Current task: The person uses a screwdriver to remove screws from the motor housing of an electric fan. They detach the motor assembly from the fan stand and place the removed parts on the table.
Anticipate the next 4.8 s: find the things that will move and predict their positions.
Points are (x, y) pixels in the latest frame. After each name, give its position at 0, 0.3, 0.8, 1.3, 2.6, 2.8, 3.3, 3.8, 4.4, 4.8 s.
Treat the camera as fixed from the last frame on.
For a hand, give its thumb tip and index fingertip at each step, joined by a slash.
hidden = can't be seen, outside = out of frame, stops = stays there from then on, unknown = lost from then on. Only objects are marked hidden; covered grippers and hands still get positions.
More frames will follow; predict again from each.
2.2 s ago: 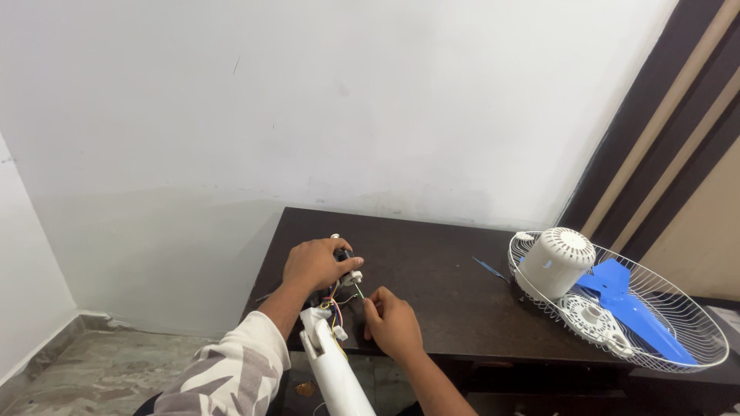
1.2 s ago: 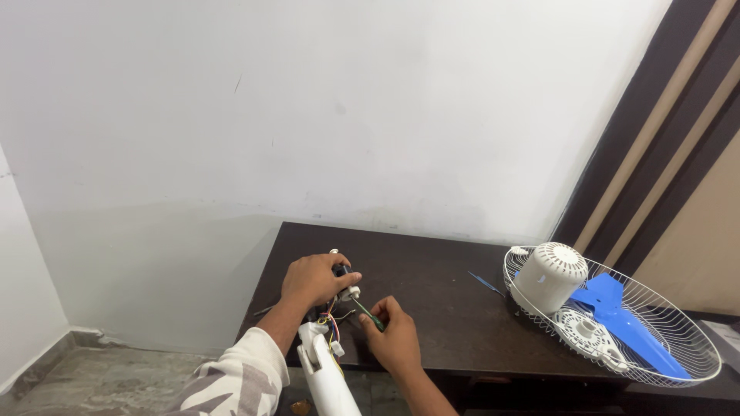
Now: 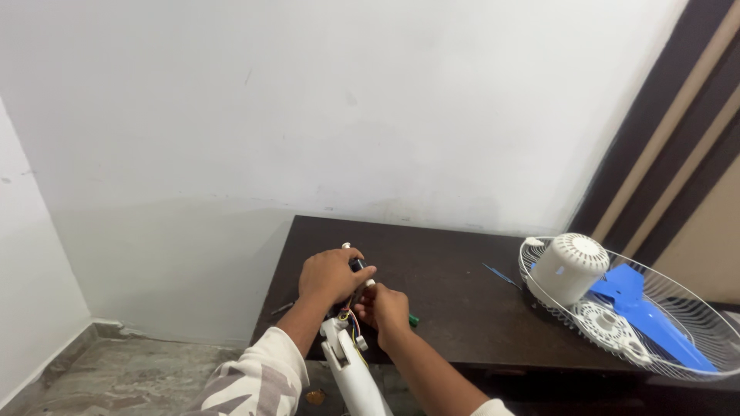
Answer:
left hand: (374, 271)/(359, 262) (379, 274)/(366, 264) (380, 278)/(366, 266) (368, 294)/(369, 262) (362, 287)/(368, 262) (362, 287)/(369, 263) (363, 287)/(371, 264) (364, 287)/(370, 263) (369, 294)/(372, 263) (366, 293)/(371, 263)
right hand: (374, 289)/(362, 294) (373, 290)/(365, 295) (370, 293)/(367, 300) (376, 290)/(373, 294) (373, 294)/(393, 289) stops

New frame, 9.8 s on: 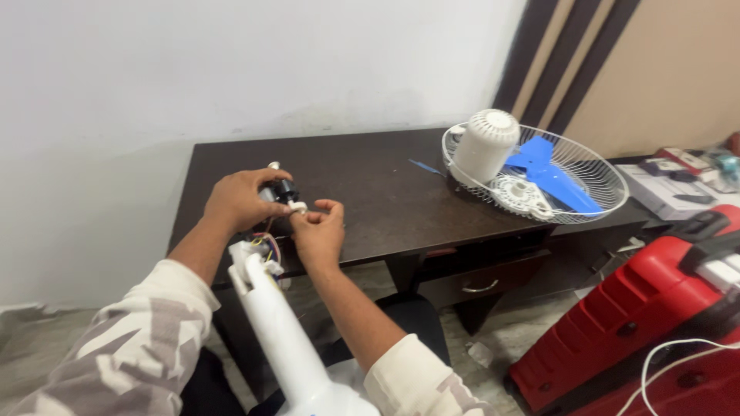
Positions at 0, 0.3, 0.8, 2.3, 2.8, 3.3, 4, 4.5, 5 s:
small metal screw: hidden hidden hidden (452, 215) (452, 215) hidden hidden (454, 196) (454, 195)
right hand: (294, 211)/(318, 201) (299, 209)/(318, 209) (398, 205)/(399, 196) (425, 243)/(445, 225) (422, 240)/(445, 221) (419, 228)/(447, 209) (422, 214)/(450, 197) stops

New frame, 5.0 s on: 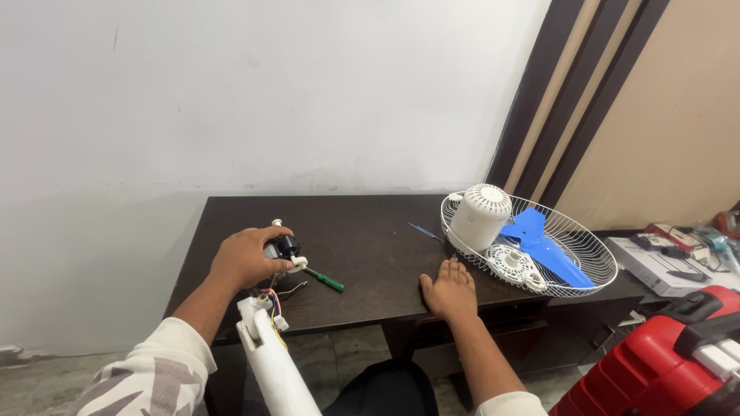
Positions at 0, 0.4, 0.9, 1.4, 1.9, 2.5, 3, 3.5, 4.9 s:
small white plastic crank disc: (298, 263) (298, 263) (298, 263) (298, 263) (297, 262) (300, 264) (300, 265) (300, 264) (333, 248)
left hand: (289, 269)/(288, 238) (290, 269)/(289, 238) (290, 269)/(289, 237) (278, 265)/(289, 238) (279, 264)/(286, 237) (281, 265)/(290, 238) (283, 266)/(293, 241) (283, 265)/(283, 215) (284, 264)/(290, 226)
right hand: (425, 276)/(449, 260) (424, 275)/(449, 259) (428, 275)/(447, 259) (411, 268)/(406, 260) (303, 272)/(307, 251) (302, 275)/(307, 262) (302, 275)/(308, 265) (303, 275)/(304, 260) (327, 253)/(340, 238)

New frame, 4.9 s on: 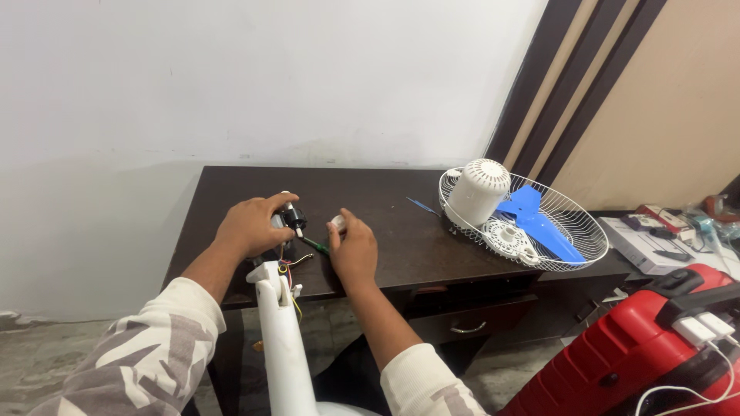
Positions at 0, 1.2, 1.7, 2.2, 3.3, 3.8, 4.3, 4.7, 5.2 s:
green-handled screwdriver: (318, 246) (318, 246) (318, 246) (318, 246) (302, 245) (309, 234) (321, 225) (325, 225) hidden
fan motor on white stand: (279, 228) (276, 229) (278, 231) (277, 234) (276, 234) (276, 235) (276, 237) (279, 236) (281, 248)
small white plastic crank disc: (338, 222) (374, 232) (429, 234) stops
left hand: (289, 236)/(294, 198) (288, 238)/(291, 201) (288, 238)/(291, 201) (288, 239)/(287, 190) (281, 206)/(279, 190) (287, 223)/(279, 191) (288, 236)/(282, 192) (290, 244)/(287, 197) (296, 260)/(299, 204)
right hand: (331, 226)/(344, 212) (332, 233)/(344, 223) (335, 232)/(354, 227) (339, 237)/(341, 235) (320, 255)/(331, 252) (325, 246)/(334, 248) (334, 236)/(344, 235) (339, 246)/(334, 240) (291, 326)/(281, 321)

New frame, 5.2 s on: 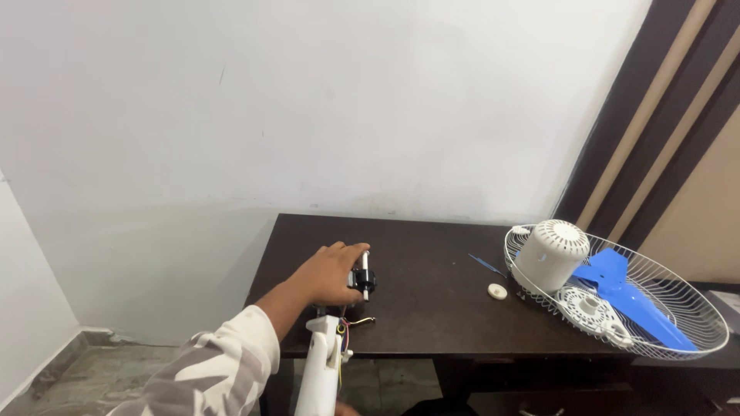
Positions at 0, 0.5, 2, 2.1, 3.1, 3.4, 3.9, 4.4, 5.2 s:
fan motor on white stand: (345, 285) (345, 286) (448, 352) (439, 355) (371, 399) outside outside (389, 411) (390, 399)
left hand: (358, 298)/(365, 244) (364, 311)/(323, 253) (430, 398)/(446, 287) (424, 405)/(436, 297) outside/(348, 356) outside/(344, 382) outside outside/(365, 364) outside/(367, 356)
right hand: (347, 364)/(337, 357) (357, 362)/(348, 356) (433, 407)/(424, 401) outside/(431, 415) outside outside outside outside outside/(465, 399)

